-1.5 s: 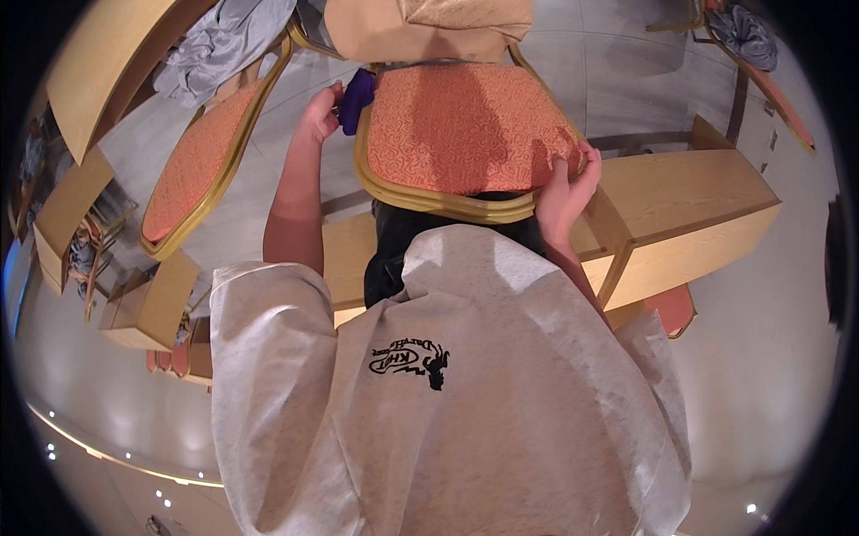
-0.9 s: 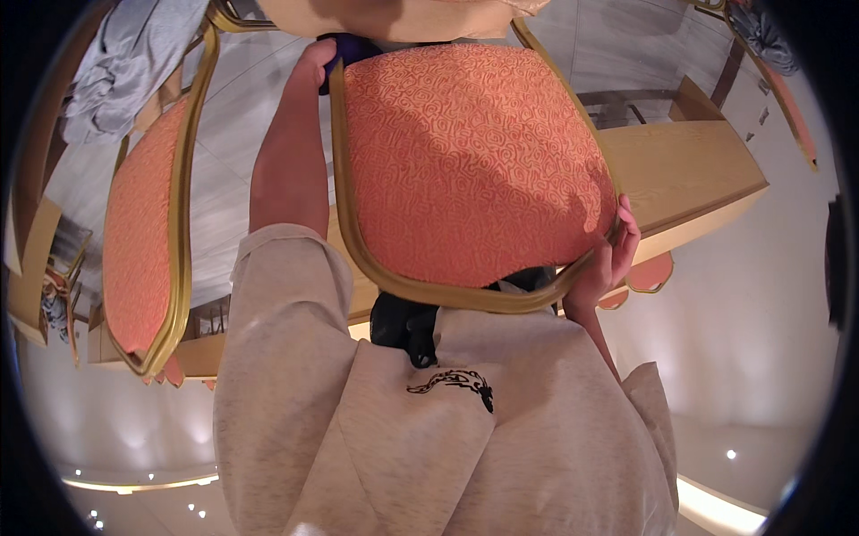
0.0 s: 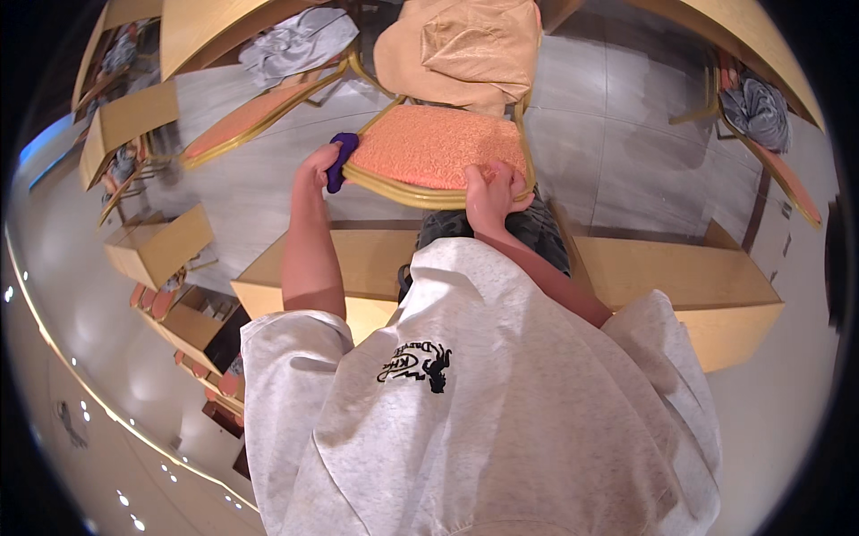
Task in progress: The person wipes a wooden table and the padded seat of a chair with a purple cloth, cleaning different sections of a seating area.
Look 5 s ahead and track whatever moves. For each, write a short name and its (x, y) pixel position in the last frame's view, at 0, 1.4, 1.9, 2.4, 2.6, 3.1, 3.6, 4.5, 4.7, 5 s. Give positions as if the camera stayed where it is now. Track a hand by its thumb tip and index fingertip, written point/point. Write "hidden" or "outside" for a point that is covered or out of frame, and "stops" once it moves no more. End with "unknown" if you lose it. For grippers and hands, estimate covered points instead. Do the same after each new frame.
purple cloth: (342, 155) (455, 185) (483, 201) (528, 163) (533, 161) (546, 157) (516, 137) (523, 123) (528, 164) (546, 204)
left hand: (344, 142)/(358, 150) (362, 146)/(371, 150) (353, 157)/(356, 150) (330, 167)/(338, 171) (330, 170)/(335, 173) (337, 169)/(342, 175) (335, 174)/(340, 179) (328, 184)/(333, 191) (336, 174)/(340, 183) (342, 154)/(321, 160)
right hand: (465, 169)/(491, 165) (393, 202)/(399, 177) (489, 215)/(471, 187) (512, 158)/(498, 162) (521, 163)/(505, 171) (526, 170)/(520, 177) (516, 148)/(509, 163) (511, 126)/(501, 139) (519, 160)/(507, 176) (537, 190)/(522, 206)

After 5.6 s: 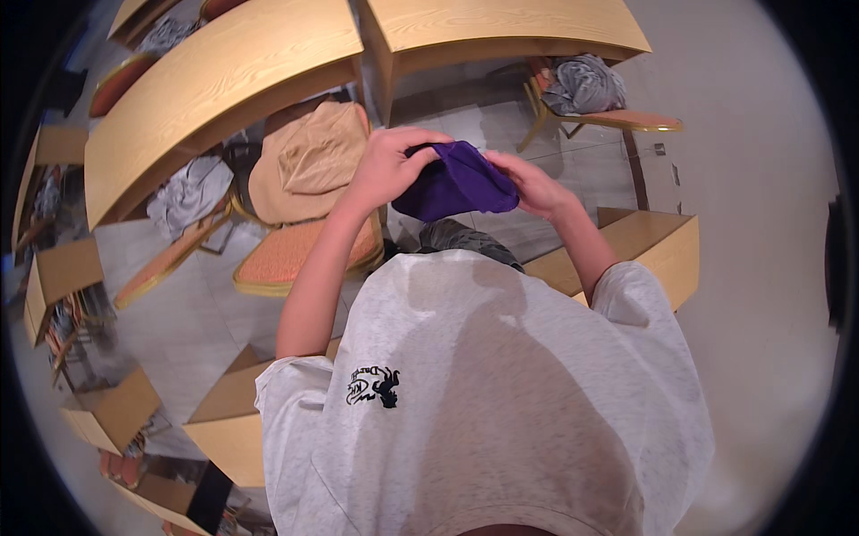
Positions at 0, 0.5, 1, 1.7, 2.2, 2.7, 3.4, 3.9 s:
purple cloth: (456, 182) (521, 126) (529, 13) outside (478, 15) (478, 19) outside outside
left hand: (438, 151)/(450, 140) (488, 95)/(497, 79) (379, 10)/outside outside (368, 56)/(368, 53) (353, 19)/(338, 17) outside outside
right hand: (484, 151)/(454, 164) (547, 107)/(523, 121) (638, 38)/(627, 38) outside (584, 53)/(584, 51) (557, 15)/(558, 12) outside outside

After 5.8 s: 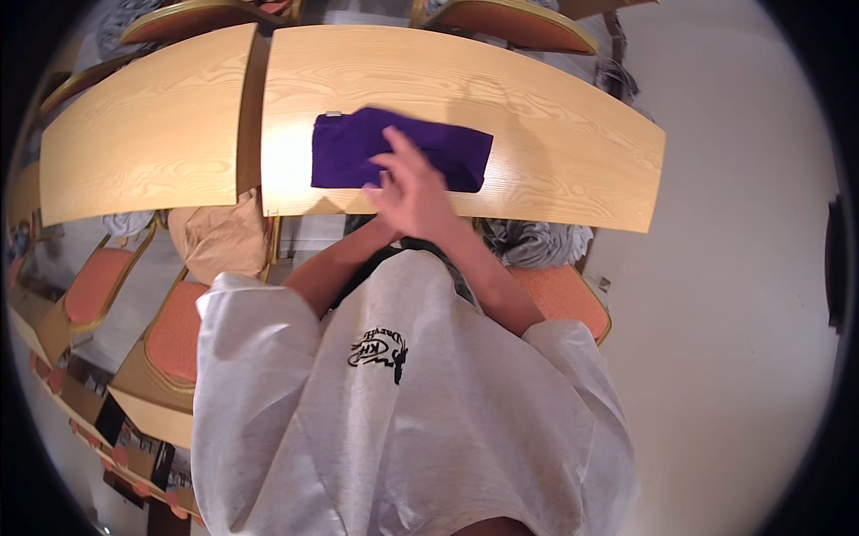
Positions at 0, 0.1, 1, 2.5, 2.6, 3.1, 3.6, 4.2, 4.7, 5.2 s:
purple cloth: (400, 147) (398, 149) (328, 58) (626, 203) (634, 209) (387, 84) (651, 184) (518, 85) (625, 204) (341, 151)
left hand: (440, 190)/(431, 160) (379, 212)/(373, 190) (270, 207)/(273, 224) (220, 214)/(223, 215) (216, 210)/(219, 208) (222, 218)/(212, 220) (201, 222)/(200, 226) (198, 223)/(197, 227) (250, 218)/(238, 219) (242, 211)/(257, 199)
right hand: (382, 184)/(390, 154) (363, 196)/(364, 164) (292, 105)/(284, 66) (618, 192)/(637, 191) (622, 200)/(641, 206) (364, 105)/(357, 80) (654, 172)/(656, 172) (502, 106)/(505, 83) (613, 201)/(623, 193) (343, 219)/(309, 205)

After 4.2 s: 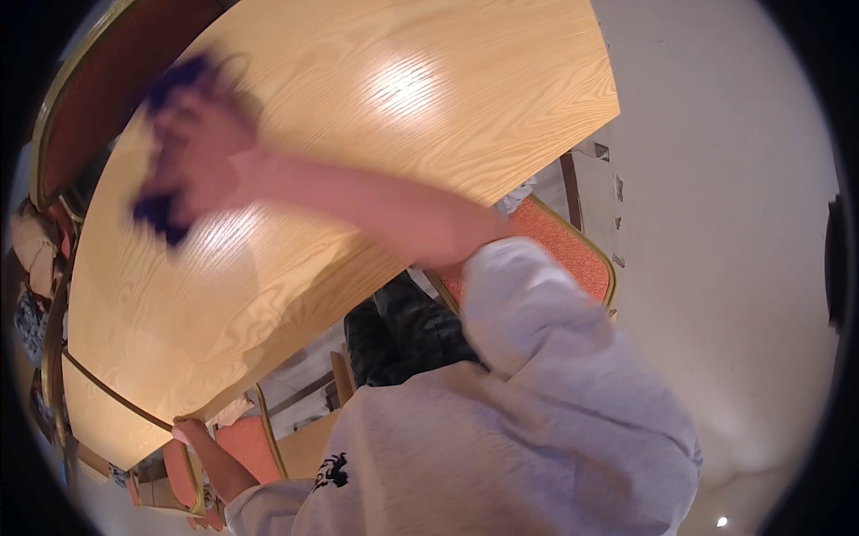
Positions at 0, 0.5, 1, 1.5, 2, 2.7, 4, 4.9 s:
purple cloth: (181, 141) (554, 84) (175, 359) (183, 374) (242, 319) (212, 375) (595, 391) (545, 274)
left hand: (184, 418)/(186, 418) (199, 398)/(196, 403) (189, 411)/(189, 386) (211, 391)/(213, 380) (263, 351)/(265, 339) (268, 383)/(226, 374) (668, 372)/(679, 375) (486, 344)/(498, 307)
right hand: (187, 205)/(163, 172) (530, 91)/(541, 64) (229, 392)/(204, 401) (224, 394)/(185, 398) (282, 335)/(224, 335) (241, 394)/(209, 390) (613, 376)/(601, 367) (573, 246)/(586, 235)

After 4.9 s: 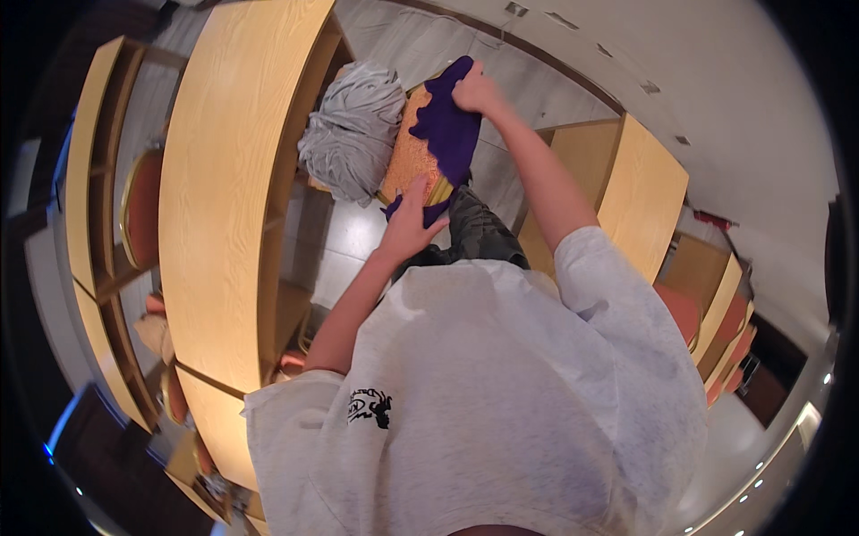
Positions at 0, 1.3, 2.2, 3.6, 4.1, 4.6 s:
purple cloth: (447, 123) (399, 223) (453, 160) (436, 157) (440, 155) (451, 152)
left hand: (443, 222)/(420, 179) (283, 351)/(281, 348) (390, 316)/(379, 305) (367, 253)/(360, 257) (394, 240)/(384, 237) (407, 215)/(404, 223)
right hand: (457, 83)/(477, 66) (455, 76)/(451, 75) (507, 27)/(512, 22) (401, 50)/(430, 44) (425, 56)/(448, 54) (464, 70)/(463, 70)

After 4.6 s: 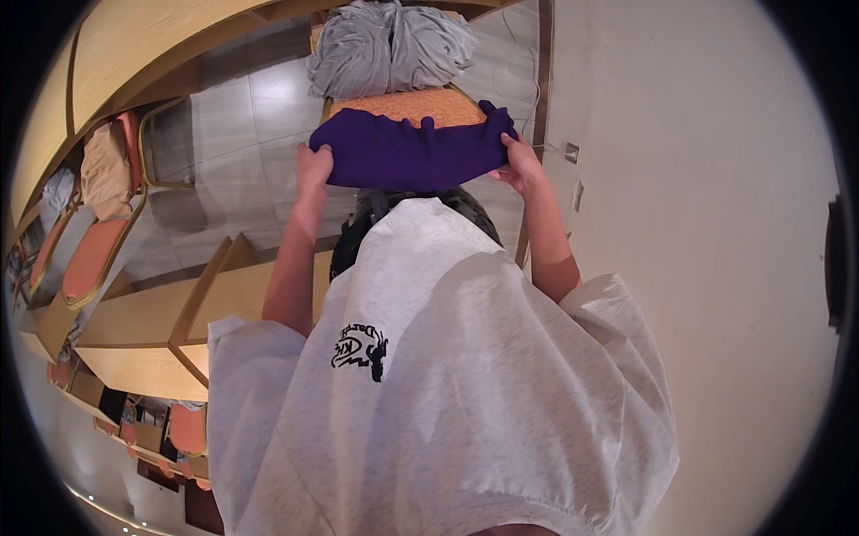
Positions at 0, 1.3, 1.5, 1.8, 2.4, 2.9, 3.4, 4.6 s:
purple cloth: (409, 153) (403, 172) (400, 175) (386, 174) (411, 134) (415, 142) (384, 167) (518, 183)
left hand: (324, 142)/(315, 142) (378, 199)/(341, 214) (376, 202)/(339, 218) (330, 204)/(306, 207) (298, 155)/(308, 150) (311, 124)/(320, 130) (208, 177)/(203, 178) (376, 211)/(378, 199)
right hand: (501, 136)/(499, 133) (439, 99)/(442, 105) (434, 99)/(433, 102) (435, 110)/(436, 110) (492, 148)/(494, 141) (458, 167)/(493, 167) (468, 197)/(499, 169) (545, 202)/(544, 201)

